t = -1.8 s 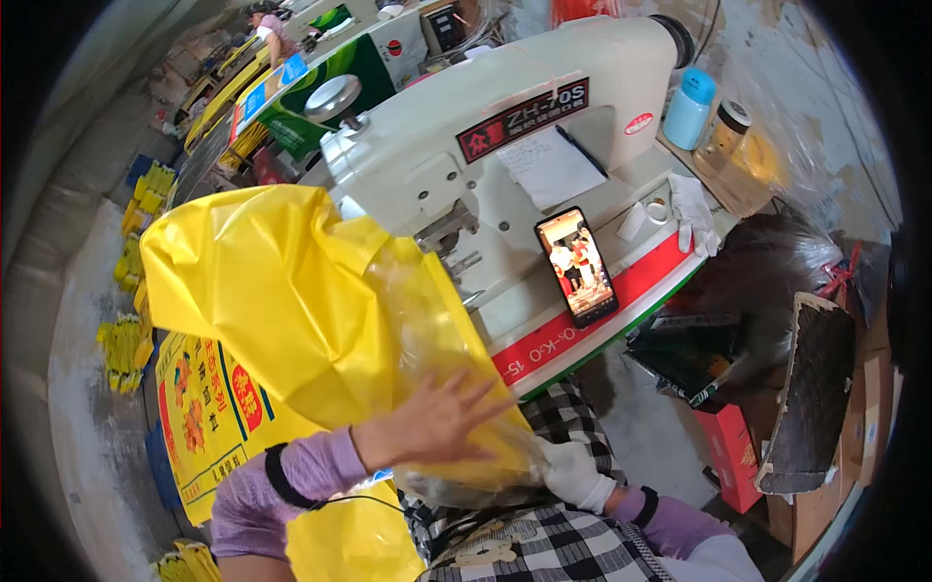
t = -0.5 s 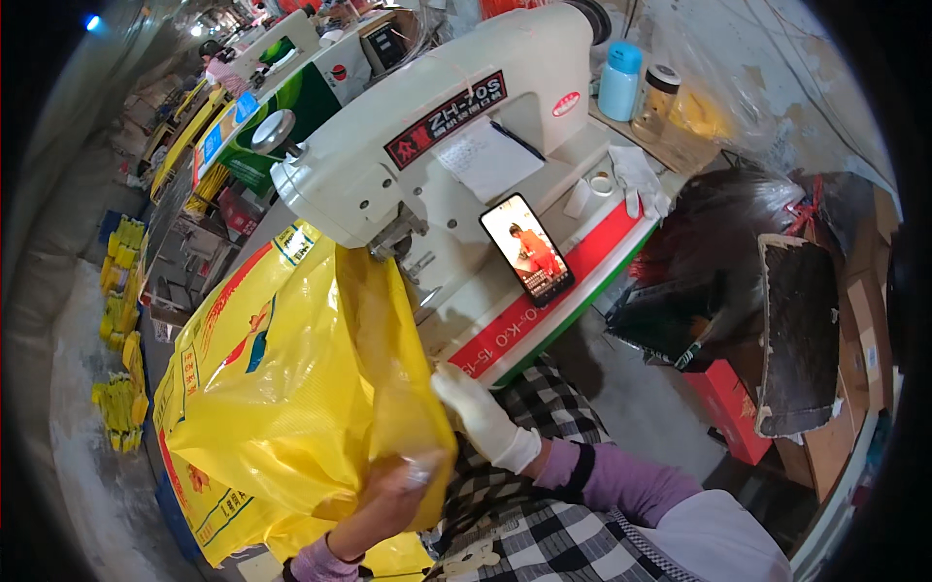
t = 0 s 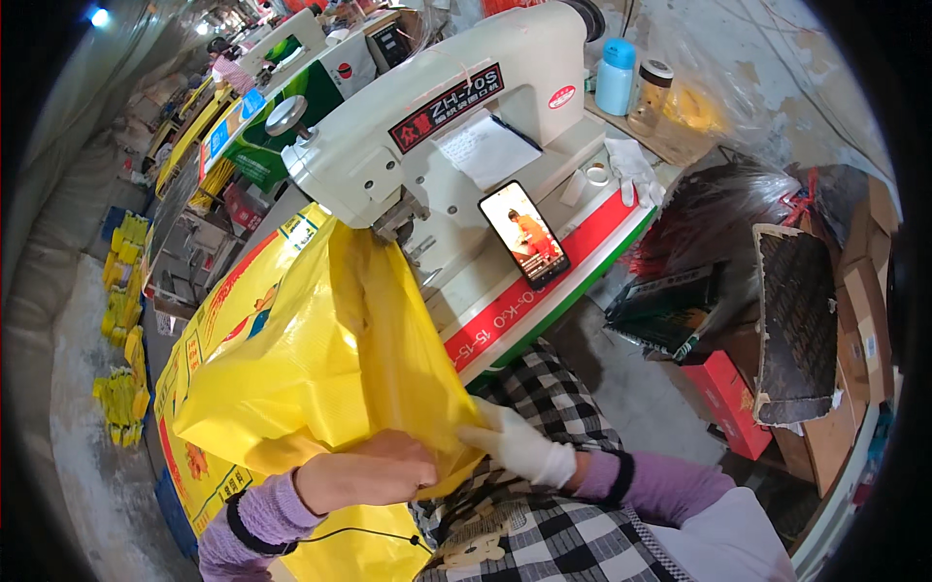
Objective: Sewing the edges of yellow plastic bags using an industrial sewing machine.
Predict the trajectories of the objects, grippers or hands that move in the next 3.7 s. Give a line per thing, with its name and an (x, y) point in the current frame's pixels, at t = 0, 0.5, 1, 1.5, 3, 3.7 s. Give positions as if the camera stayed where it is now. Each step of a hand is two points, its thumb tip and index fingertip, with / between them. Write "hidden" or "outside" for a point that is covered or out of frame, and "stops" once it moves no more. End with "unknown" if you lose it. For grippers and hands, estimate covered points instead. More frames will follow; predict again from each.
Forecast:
yellow plastic feed bag: (335, 371) (346, 382) (338, 360) (328, 344) (355, 368) (328, 307)
left hand: (413, 484)/(414, 478) (463, 487)/(468, 475) (469, 468)/(475, 441) (470, 481)/(467, 479) (503, 504)/(490, 488) (367, 326)/(352, 308)
right hand: (460, 433)/(445, 405) (505, 444)/(490, 421) (492, 440)/(487, 389) (421, 303)/(427, 298) (487, 435)/(480, 397) (471, 358)/(451, 318)

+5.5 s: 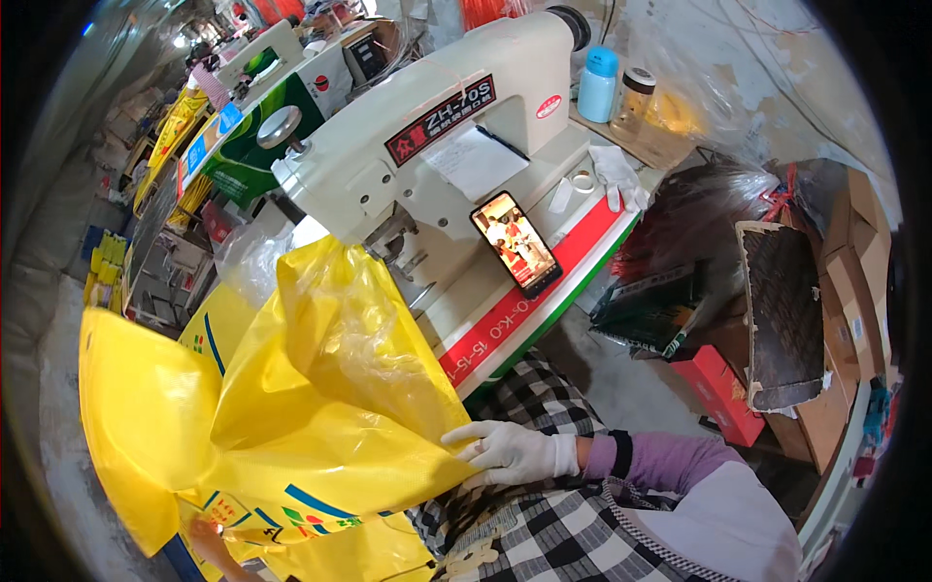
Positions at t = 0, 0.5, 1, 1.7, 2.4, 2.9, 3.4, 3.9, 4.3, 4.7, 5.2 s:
yellow plastic feed bag: (277, 407) (266, 430) (299, 415) (302, 416) (284, 428) (298, 417) (305, 421) (298, 419) (268, 340) (277, 377) (244, 440)
left hand: (178, 509)/(175, 509) (331, 316)/(333, 298) (395, 391)/(344, 334) (407, 354)/(406, 332) (422, 319)/(408, 314) (387, 300)/(381, 298) (430, 314)/(396, 291) (372, 312)/(348, 302) (235, 374)/(217, 355) (227, 512)/(223, 515) (173, 552)/(183, 541)
right hand: (469, 491)/(453, 475) (493, 496)/(499, 483) (387, 374)/(394, 362) (413, 355)/(402, 350) (504, 493)/(486, 478) (532, 477)/(525, 469) (525, 496)/(522, 483) (535, 468)/(530, 459) (447, 408)/(448, 386) (393, 483)/(394, 465) (439, 451)/(434, 449)

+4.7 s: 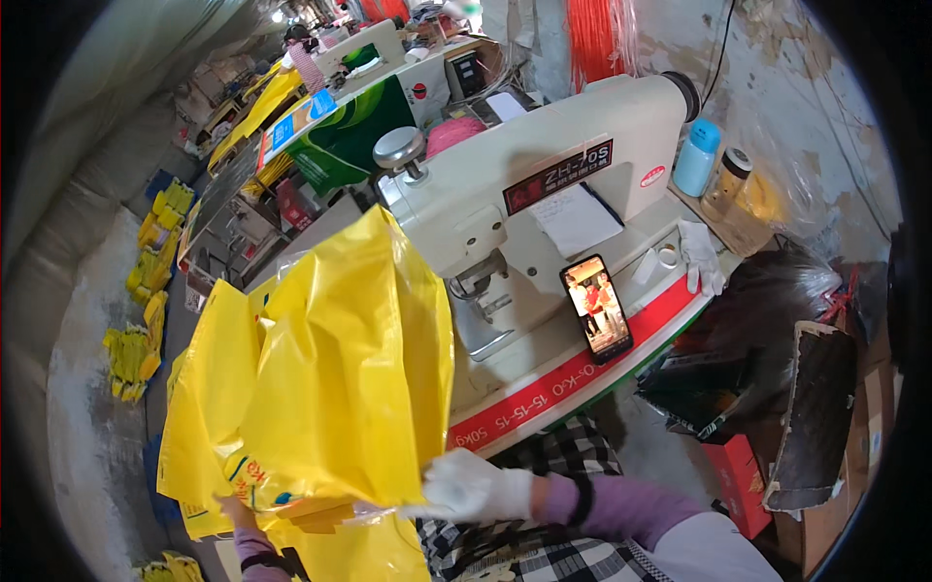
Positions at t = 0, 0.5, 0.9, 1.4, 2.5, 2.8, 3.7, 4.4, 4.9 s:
yellow plastic feed bag: (320, 386) (289, 454) (277, 470) (267, 481) outside outside outside stops
yellow plastic feed bag: (220, 403) (220, 403) (220, 403) (220, 403) (220, 403) (220, 403) (220, 403) (220, 403) (258, 443)
left hand: (225, 489)/(220, 489) (164, 517)/(177, 509) outside/(334, 573) outside/(373, 575) outside outside outside (386, 447)/(379, 423) (387, 507)/(395, 498)
right hand: (419, 512)/(423, 494) (472, 492)/(466, 487) (452, 557)/(439, 552) (397, 523)/(378, 512) (387, 536)/(364, 540) (412, 484)/(391, 489) (336, 526)/(315, 508) (359, 365)/(384, 322) (417, 415)/(410, 401)

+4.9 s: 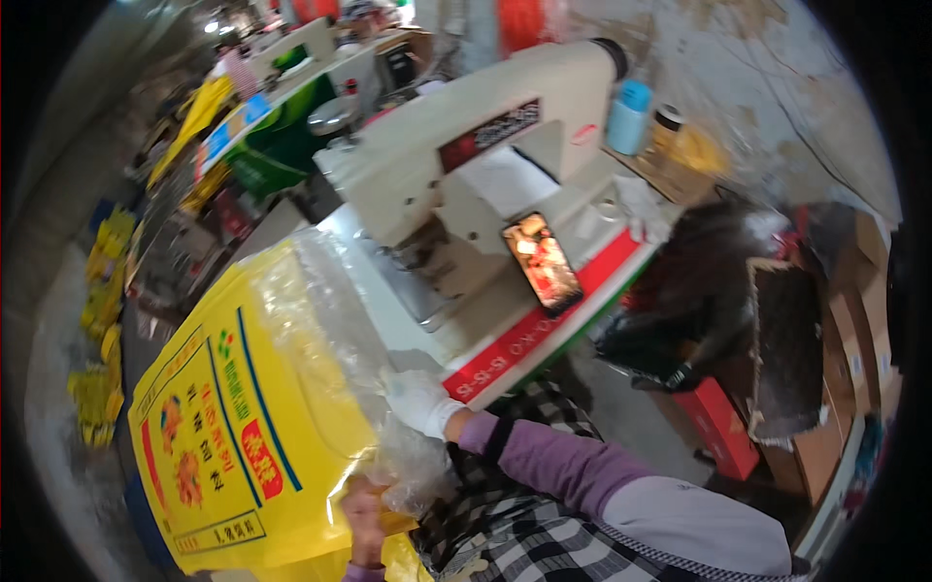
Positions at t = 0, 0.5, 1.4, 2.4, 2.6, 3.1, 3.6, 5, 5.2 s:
yellow plastic feed bag: (240, 422) (252, 401) (242, 416) (242, 417) (245, 420) (243, 430) (239, 429) (268, 476) (275, 480)
left hand: (379, 491)/(386, 482) (415, 456)/(411, 446) (361, 440)/(356, 451) (372, 471)/(367, 465) (359, 462)/(360, 462) (376, 462)/(349, 439) (348, 493)/(342, 509) outside outside
right hand: (398, 395)/(390, 382) (394, 396)/(378, 380) (355, 481)/(344, 424) (378, 472)/(357, 465) (401, 419)/(410, 418) (383, 485)/(383, 477) (379, 523)/(370, 507) (350, 341)/(339, 326) (342, 335)/(339, 314)

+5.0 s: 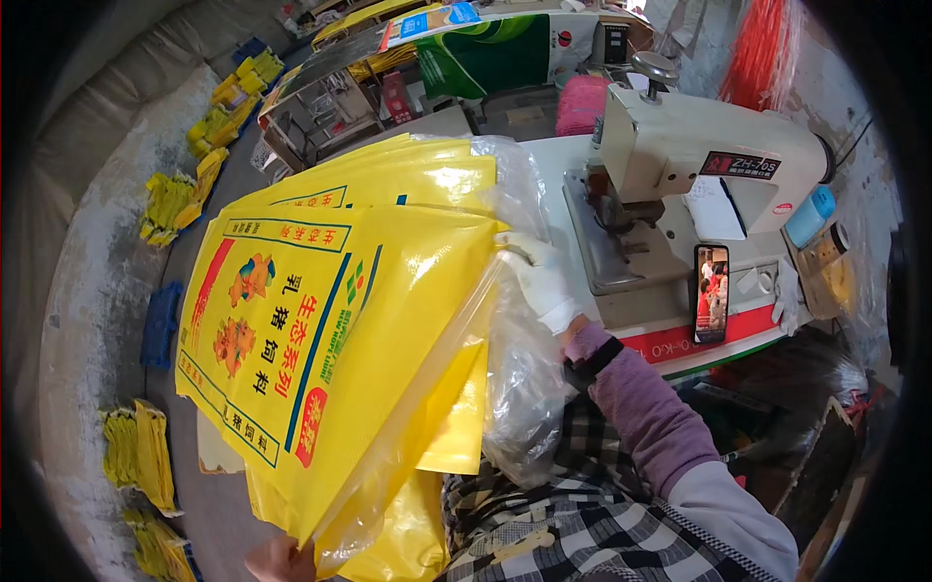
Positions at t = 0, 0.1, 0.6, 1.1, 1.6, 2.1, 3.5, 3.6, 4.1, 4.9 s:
yellow plastic feed bag: (320, 349) (324, 353) (303, 346) (441, 332) (505, 335) (495, 328) (483, 301) (491, 301) (504, 315) (505, 225)
left hand: (300, 539)/(290, 543) (311, 550)/(301, 556) (252, 511)/(263, 500) (374, 165)/(384, 152) (557, 199)/(574, 200) (565, 213)/(574, 210) (555, 472)/(560, 478) (567, 483)/(572, 482) (560, 487)/(565, 480) (553, 308)/(550, 288)
right hand: (504, 259)/(500, 239) (502, 249)/(509, 229) (459, 279)/(420, 266) (605, 406)/(600, 384) (660, 475)/(666, 446) (621, 481)/(620, 464) (589, 367)/(572, 356) (594, 370)/(575, 353) (613, 482)/(616, 446) (609, 383)/(622, 331)

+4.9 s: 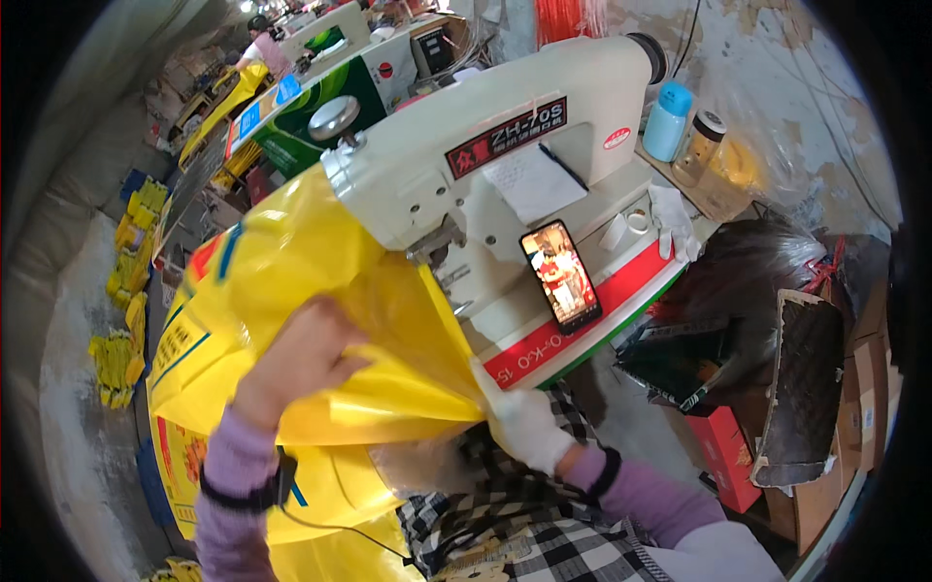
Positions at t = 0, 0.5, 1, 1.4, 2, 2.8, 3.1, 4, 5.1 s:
yellow plastic feed bag: (313, 320) (346, 344) (339, 386) (346, 383) (344, 389) (320, 312) (334, 294) (283, 371) (295, 415)
left hand: (379, 376)/(374, 358) (496, 388)/(478, 366) (461, 464)/(457, 428) (476, 482)/(480, 473) (508, 522)/(507, 502) (467, 480)/(458, 469) (215, 215)/(227, 201) (70, 404)/(62, 395) (436, 358)/(394, 303)
right hand: (495, 407)/(482, 356) (484, 435)/(474, 405) (475, 452)/(475, 446) (502, 479)/(497, 462) (483, 424)/(486, 367) (454, 382)/(445, 360) (451, 485)/(439, 469) (445, 517)/(433, 501) (431, 352)/(431, 325)

